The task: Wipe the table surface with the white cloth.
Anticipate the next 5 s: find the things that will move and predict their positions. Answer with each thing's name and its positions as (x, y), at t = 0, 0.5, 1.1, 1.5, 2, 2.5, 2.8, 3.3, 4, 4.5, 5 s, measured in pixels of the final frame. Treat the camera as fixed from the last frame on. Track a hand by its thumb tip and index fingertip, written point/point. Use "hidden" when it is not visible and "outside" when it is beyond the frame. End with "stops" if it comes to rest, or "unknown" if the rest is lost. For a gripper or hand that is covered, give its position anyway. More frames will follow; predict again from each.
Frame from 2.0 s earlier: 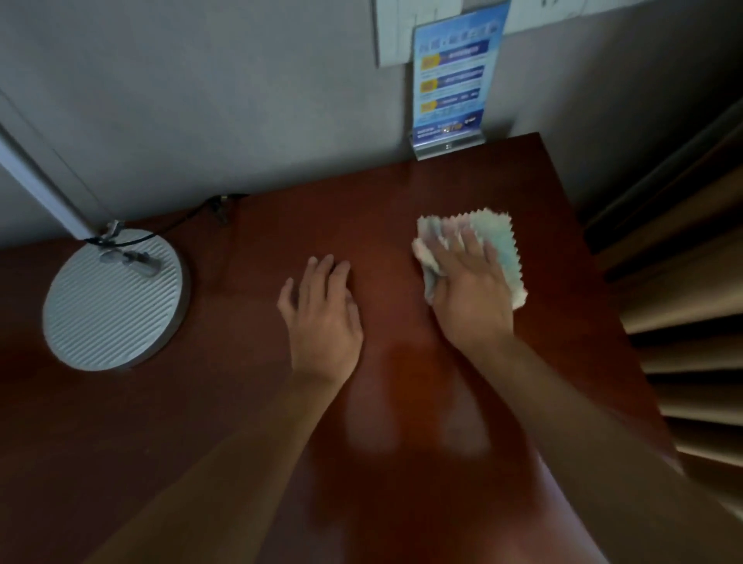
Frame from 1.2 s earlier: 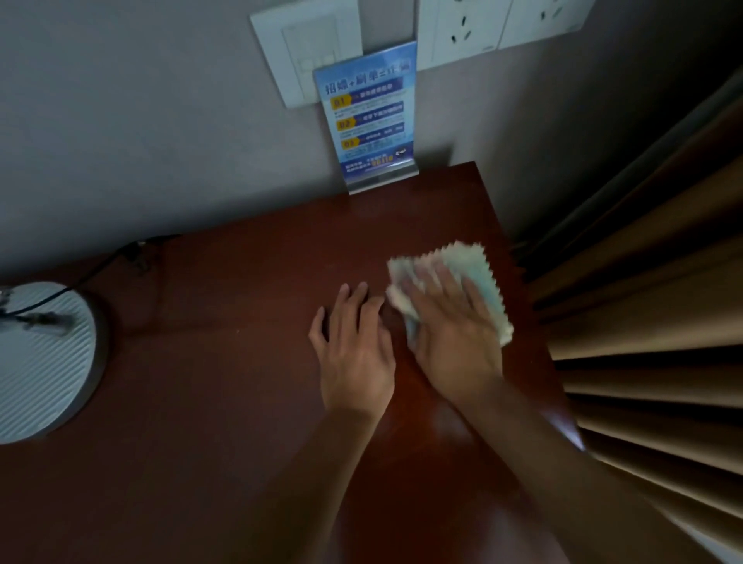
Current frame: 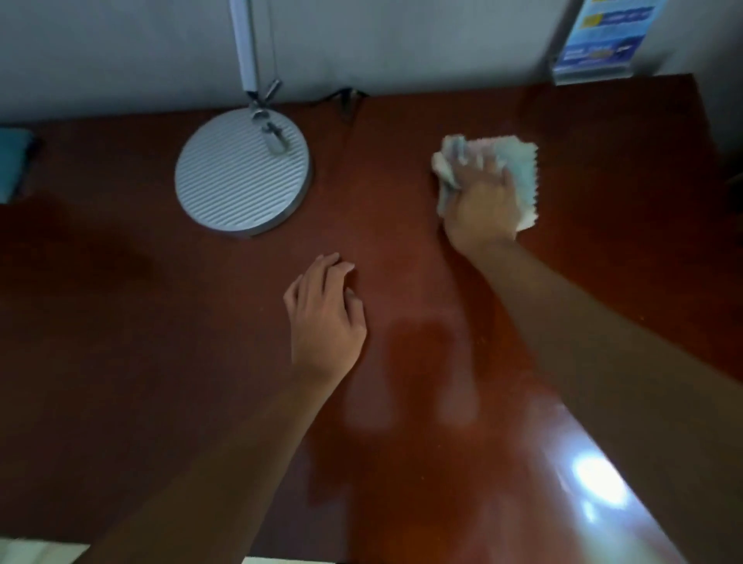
white pastel cloth: (488, 183) (372, 299) (345, 215) (323, 339) (349, 364) (449, 377) (637, 367) (673, 424) (682, 489) (646, 313) (720, 313)
left hand: (344, 294)/(348, 269) (257, 331)/(251, 307) (248, 334)/(242, 316) (248, 336)/(242, 316) (261, 336)/(257, 313) (397, 335)/(407, 308) (457, 332)/(476, 316) (576, 345)/(592, 328) (619, 356)/(638, 336) (576, 341)/(580, 312) (570, 345)/(576, 323)
right hand: (452, 188)/(454, 147) (339, 318)/(332, 288) (313, 228)/(303, 205) (294, 370)/(283, 341) (320, 401)/(307, 359) (403, 406)/(400, 365) (588, 371)/(604, 322) (626, 432)/(637, 378) (634, 510)/(639, 452) (601, 326)/(614, 282) (669, 311)/(681, 273)

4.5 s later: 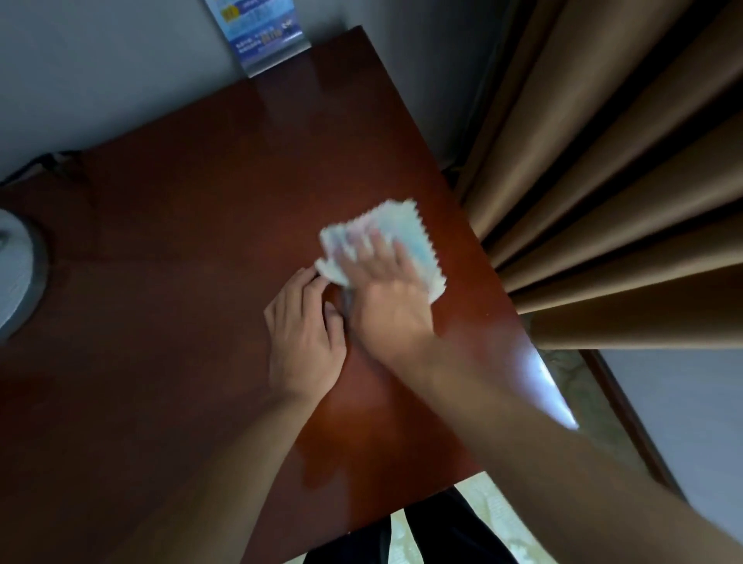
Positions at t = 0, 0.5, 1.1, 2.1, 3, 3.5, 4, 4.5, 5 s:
white pastel cloth: (382, 256) (433, 232) (175, 417) (72, 419) (43, 406) (55, 400) (3, 510) (6, 462) (70, 339)
left hand: (324, 308)/(325, 280) (320, 315)/(323, 292) (82, 507)/(82, 479) outside/(6, 539) (9, 563)/(7, 537) (8, 563)/(6, 537) outside outside (14, 552)/(17, 512)
right hand: (351, 283)/(346, 241) (398, 247)/(397, 209) (166, 460)/(133, 420) (58, 451)/(38, 419) (20, 442)/(32, 399) (33, 434)/(39, 396) outside outside (57, 375)/(21, 346)

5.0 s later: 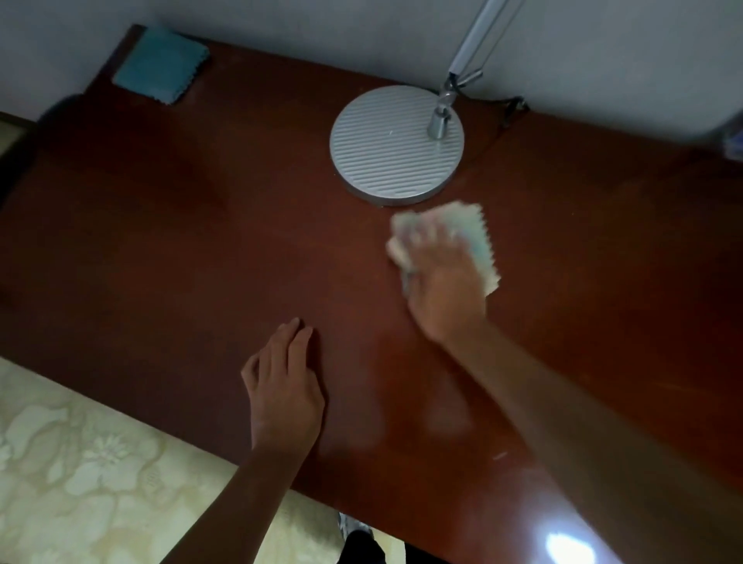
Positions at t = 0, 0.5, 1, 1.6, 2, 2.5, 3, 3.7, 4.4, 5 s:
white pastel cloth: (445, 249) (509, 215) (433, 448) outside outside (564, 176) (595, 173) (445, 272) (201, 217) (19, 273)
left hand: (301, 368)/(304, 335) (342, 379)/(342, 347) (399, 400)/(398, 374) outside (591, 335)/(601, 305) (408, 294)/(397, 275) (400, 293)/(388, 274) (404, 297)/(391, 276) (117, 258)/(125, 233) outside
right hand: (409, 265)/(407, 224) (481, 226)/(467, 196) (383, 484)/(389, 430) outside (716, 436)/(718, 395) (528, 184)/(531, 149) (563, 184)/(552, 155) (408, 300)/(400, 265) (172, 236)/(175, 206) outside

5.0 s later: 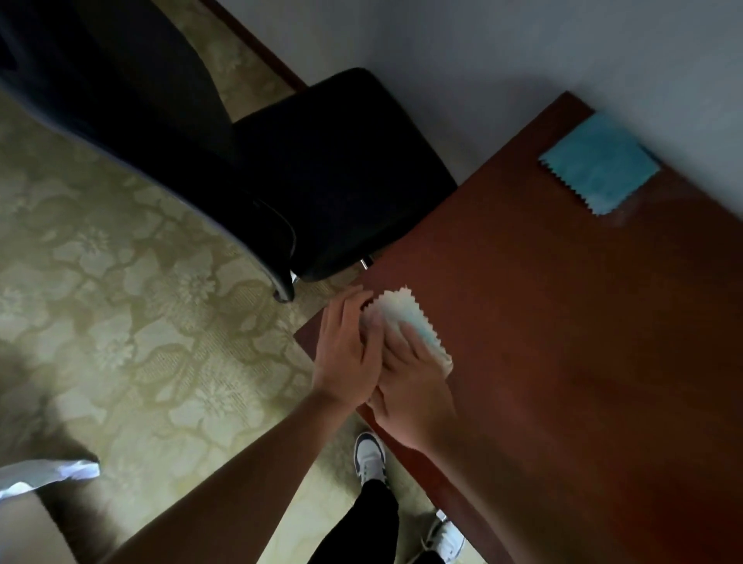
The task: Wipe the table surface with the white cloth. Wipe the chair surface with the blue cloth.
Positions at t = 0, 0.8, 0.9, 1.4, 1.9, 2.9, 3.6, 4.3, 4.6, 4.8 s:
white pastel cloth: (403, 338) (471, 450) (499, 473) outside outside outside outside outside outside outside
left hand: (374, 315)/(370, 293) (443, 423)/(439, 398) (473, 470)/(465, 438) outside outside outside outside outside/(740, 547) (675, 419)/(690, 440) (625, 305)/(636, 330)
right hand: (363, 387)/(351, 346) (430, 486)/(434, 427) (461, 508)/(464, 452) outside outside outside outside outside outside (665, 461)/(670, 436)

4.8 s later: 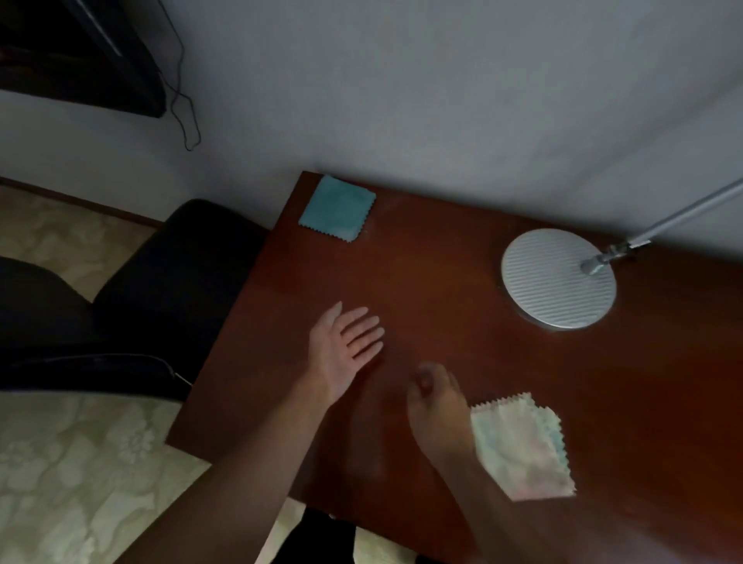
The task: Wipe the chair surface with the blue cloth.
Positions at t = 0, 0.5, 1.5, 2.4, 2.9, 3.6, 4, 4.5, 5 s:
blue cloth: (338, 208) (338, 208) (205, 386) outside outside outside outside outside (25, 326)
black office chair: (110, 326) (110, 326) (110, 326) (110, 326) (110, 326) (110, 326) (115, 334) (131, 320) (123, 326)
left hand: (341, 305)/(368, 313) (292, 262)/(284, 243) (150, 401)/(150, 371) outside outside outside outside outside outside
right hand: (415, 387)/(417, 368) (322, 232)/(328, 204) (184, 386)/(132, 380) outside outside outside outside outside outside

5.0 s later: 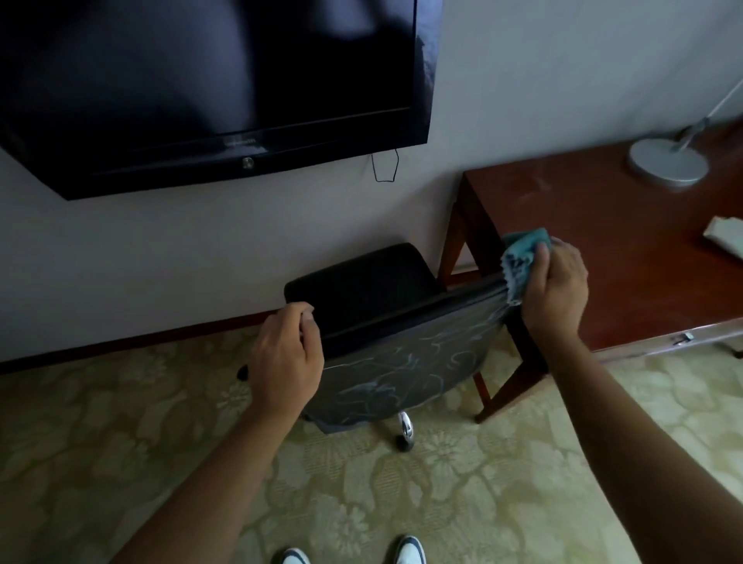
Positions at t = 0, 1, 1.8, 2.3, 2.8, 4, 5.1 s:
blue cloth: (526, 263) (440, 326) (264, 346) (282, 363) (281, 369) (296, 339) (337, 353)
black office chair: (401, 343) (377, 352) (373, 346) (378, 342) (376, 348) (369, 363) (373, 373)
left hand: (303, 313)/(310, 316) (264, 307)/(276, 300) (183, 348)/(193, 329) (202, 344)/(222, 328) (193, 352)/(222, 343) (268, 372)/(258, 355) (288, 353)/(272, 337)
right hand: (543, 246)/(528, 255) (411, 337)/(447, 322) (239, 357)/(218, 338) (277, 378)/(247, 369) (275, 384)/(247, 373) (283, 353)/(268, 341) (327, 360)/(310, 349)

